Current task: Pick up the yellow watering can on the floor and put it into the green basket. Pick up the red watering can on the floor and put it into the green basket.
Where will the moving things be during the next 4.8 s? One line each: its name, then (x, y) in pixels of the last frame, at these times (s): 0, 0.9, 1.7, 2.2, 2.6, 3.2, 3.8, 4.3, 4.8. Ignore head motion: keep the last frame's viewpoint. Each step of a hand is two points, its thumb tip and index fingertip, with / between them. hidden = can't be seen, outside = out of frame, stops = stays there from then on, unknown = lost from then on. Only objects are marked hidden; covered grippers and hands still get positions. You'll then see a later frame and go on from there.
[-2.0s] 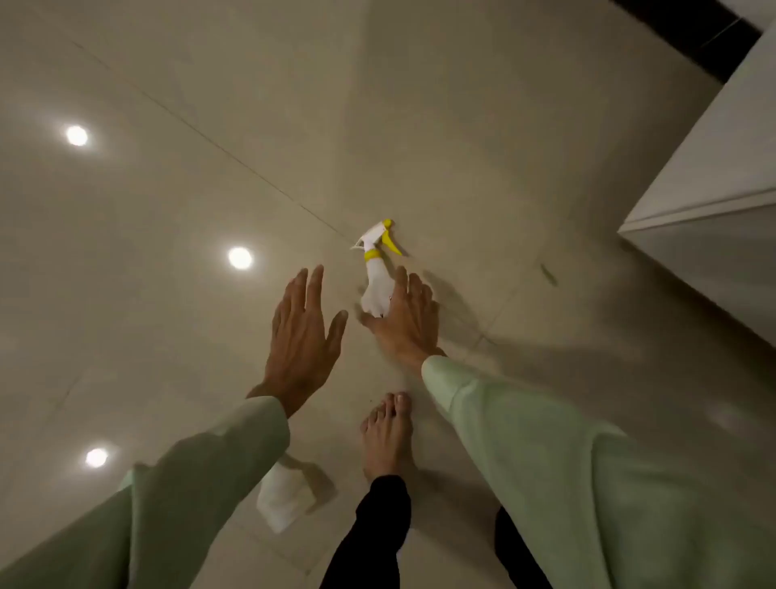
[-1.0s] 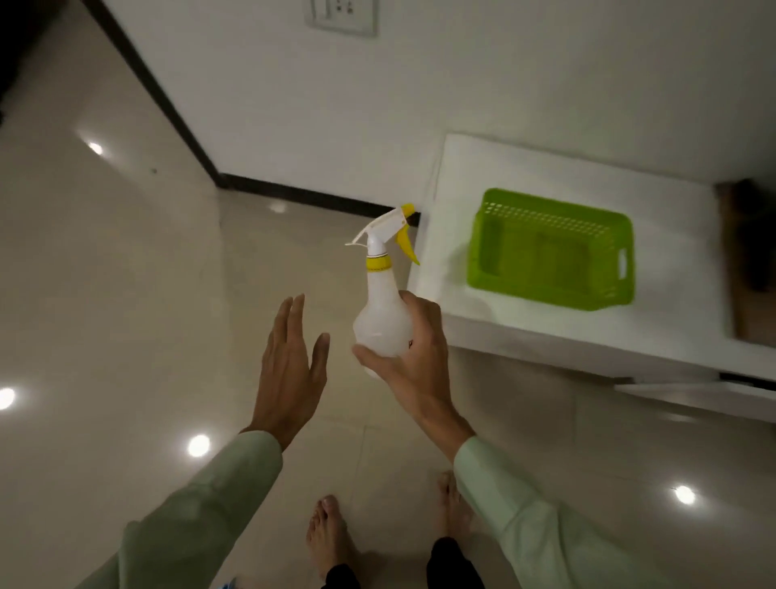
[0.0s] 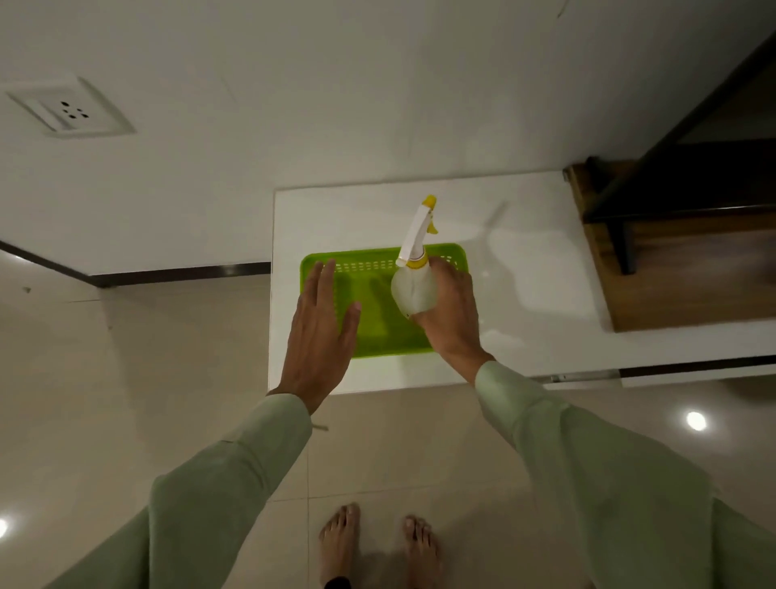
white spray bottle with red collar: hidden hidden outside outside outside outside (407, 293) (333, 275) (333, 269)
left hand: (355, 301)/(329, 260) (430, 367)/(422, 309) outside outside/(638, 585) outside/(606, 560) (646, 499)/(634, 425) (322, 350)/(286, 293) (271, 317)/(239, 281) (266, 306)/(242, 270)
right hand: (415, 312)/(422, 268) (523, 388)/(565, 341) outside outside outside (731, 555)/outside (371, 348)/(434, 276) (318, 317)/(345, 256) (321, 308)/(352, 265)

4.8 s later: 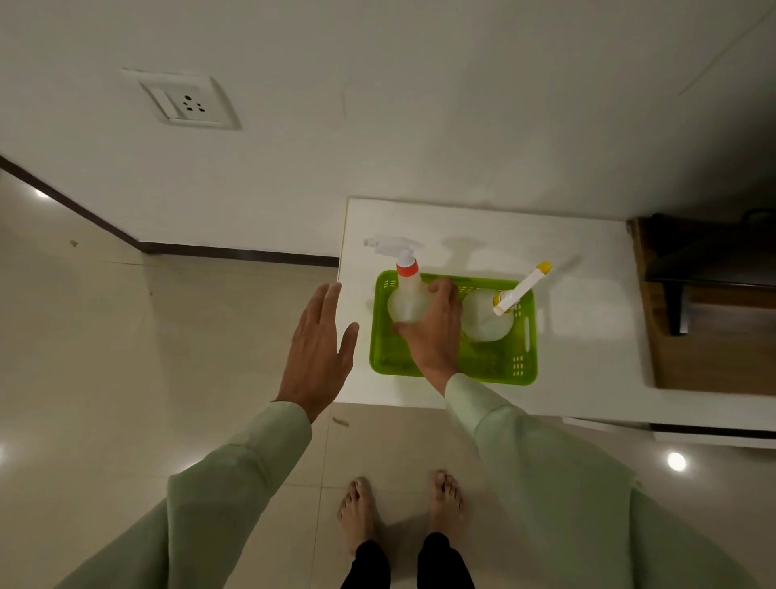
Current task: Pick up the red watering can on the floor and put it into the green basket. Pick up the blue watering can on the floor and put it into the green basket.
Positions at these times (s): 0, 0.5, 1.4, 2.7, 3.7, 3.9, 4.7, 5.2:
white spray bottle with red collar: (409, 293) (411, 311) stops
spray bottle with blue and pink head: hidden hidden outside outside outside (410, 536) (494, 342) (450, 344)
left hand: (354, 323)/(334, 285) (351, 336)/(331, 296) outside/(177, 577) outside outside outside/(263, 571) (414, 404)/(398, 360) (398, 381)/(386, 338)
right hand: (393, 328)/(428, 291) (381, 343)/(426, 294) (303, 554)/(305, 492) outside outside (392, 582)/(399, 475) (452, 367)/(508, 321) (427, 355)/(467, 338)

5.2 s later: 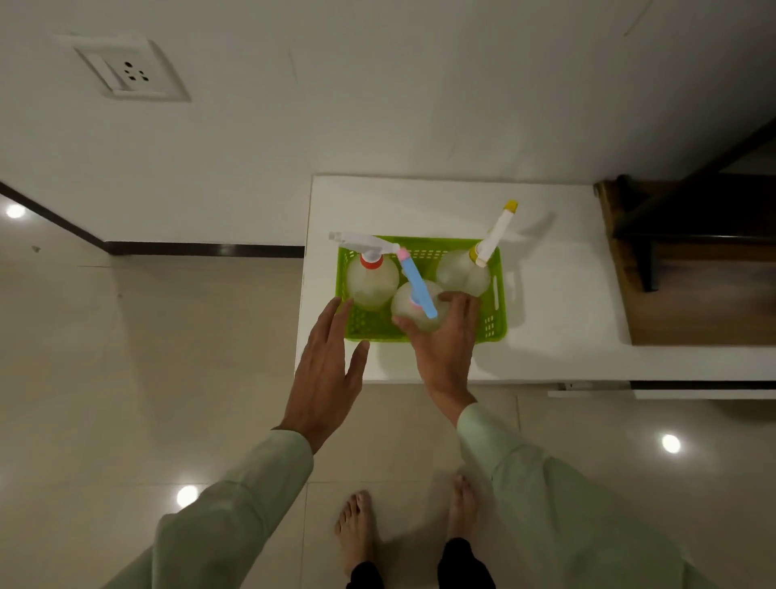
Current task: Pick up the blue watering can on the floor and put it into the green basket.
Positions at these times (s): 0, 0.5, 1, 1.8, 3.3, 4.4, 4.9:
left hand: (364, 343)/(349, 299) (373, 318)/(353, 285) (398, 270)/(353, 256) (388, 261)/(375, 244) (373, 320)/(345, 288) (371, 387)/(376, 360) (383, 431)/(379, 383)
right hand: (395, 318)/(436, 299) (414, 317)/(449, 289) (449, 270)/(480, 250) (466, 265)/(476, 252) (408, 300)/(424, 288) (471, 393)/(476, 385) (469, 421)/(482, 384)

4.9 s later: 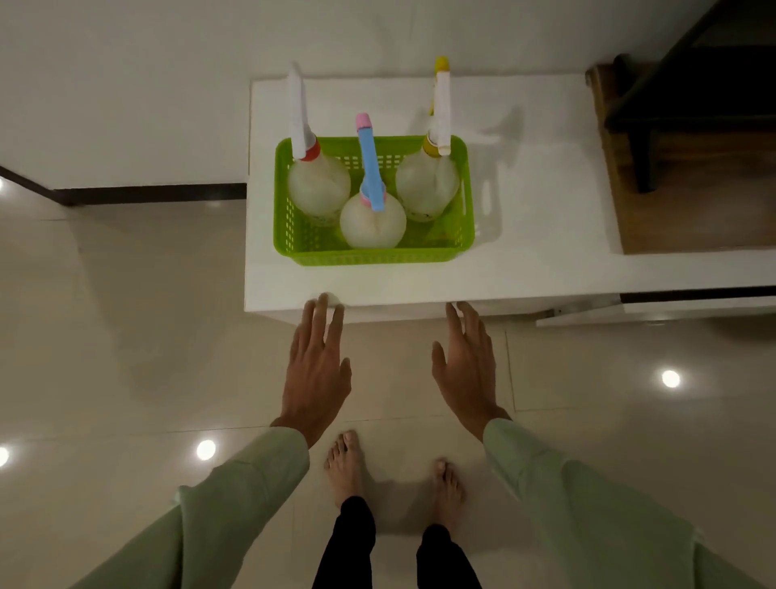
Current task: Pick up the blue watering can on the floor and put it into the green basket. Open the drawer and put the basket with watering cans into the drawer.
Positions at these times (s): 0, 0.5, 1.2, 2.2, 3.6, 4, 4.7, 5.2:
white drawer: (406, 312) (406, 312) (396, 302) (439, 348) (444, 406) (441, 400) (442, 408) (442, 408)
left hand: (344, 359)/(336, 308) (342, 334)/(314, 313) (325, 319)/(344, 322) (371, 404)/(362, 388) (391, 513)/(398, 479) (379, 512)/(393, 484) (380, 427)/(376, 400) (295, 226)/(260, 203)
right hand: (440, 345)/(453, 307) (490, 322)/(498, 309) (467, 312)/(432, 317) (453, 408)/(452, 391) (479, 520)/(452, 481) (473, 520)/(454, 487) (464, 409)/(462, 379) (462, 222)/(486, 200)

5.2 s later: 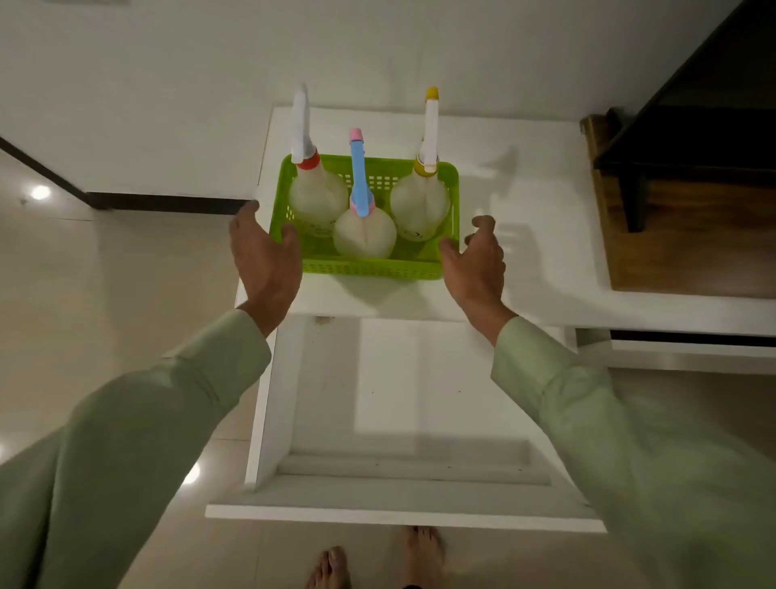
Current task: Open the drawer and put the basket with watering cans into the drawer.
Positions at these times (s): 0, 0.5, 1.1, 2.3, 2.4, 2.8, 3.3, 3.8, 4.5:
white spray bottle with yellow trigger: (421, 194) (427, 204) (456, 348) (450, 396) (449, 399) (451, 408) (448, 407) (448, 408) (423, 407)
white spray bottle with red collar: (315, 189) (315, 196) (326, 346) (373, 392) (373, 395) (372, 404) (374, 405) (374, 406) (347, 404)
spray bottle with blue and pink head: (364, 225) (366, 238) (384, 404) (409, 427) (408, 430) (409, 439) (410, 440) (410, 440) (382, 437)
green plastic basket: (366, 219) (368, 229) (387, 376) (411, 415) (410, 417) (411, 425) (411, 427) (411, 428) (383, 425)
left hand: (287, 228)/(259, 205) (273, 262)/(283, 238) (278, 433)/(283, 397) (350, 447)/(341, 430) (348, 452)/(341, 432) (346, 459)/(339, 430) (381, 424)/(369, 389) (356, 426)/(343, 390) (326, 425)/(321, 400)
right hand: (447, 239)/(472, 222) (463, 271)/(450, 234) (496, 438)/(486, 383) (471, 440)/(476, 423) (471, 445)/(475, 427) (469, 455)/(478, 423) (439, 428)/(455, 398) (470, 433)/(486, 401) (448, 428)/(446, 413)

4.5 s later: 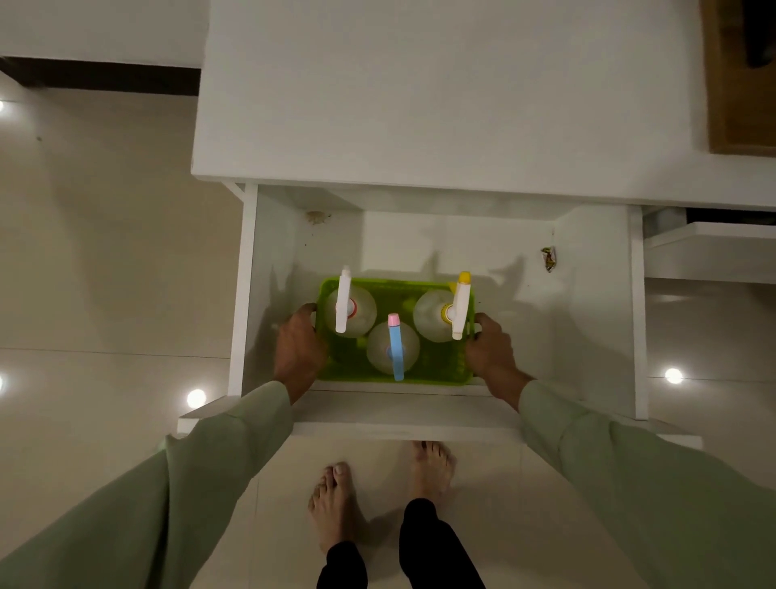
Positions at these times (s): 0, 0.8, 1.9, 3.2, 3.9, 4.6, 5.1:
white spray bottle with yellow trigger: (441, 315) (394, 316) (389, 318) (394, 321) (394, 321) hidden hidden
white spray bottle with red collar: (349, 310) (302, 315) (295, 317) (281, 321) (281, 321) hidden hidden
spray bottle with blue and pink head: (394, 346) (339, 353) (332, 360) (332, 360) (332, 360) hidden hidden
green plastic basket: (395, 332) (343, 339) (338, 341) (338, 341) (338, 341) hidden hidden
white drawer: (440, 319) (440, 319) (440, 319) (440, 319) (444, 303) (445, 221) (436, 212)
left hand: (325, 334)/(318, 307) (302, 349)/(280, 312) (309, 304)/(287, 290) (299, 426)/(298, 423) (337, 398)/(322, 382) (324, 196)/(329, 202) (282, 137)/(307, 182)
right hand: (470, 339)/(467, 324) (426, 345)/(429, 327) (384, 323)/(399, 308) (476, 409)/(489, 402) (494, 395)/(518, 379) (511, 219)/(512, 223) (525, 184)/(526, 192)

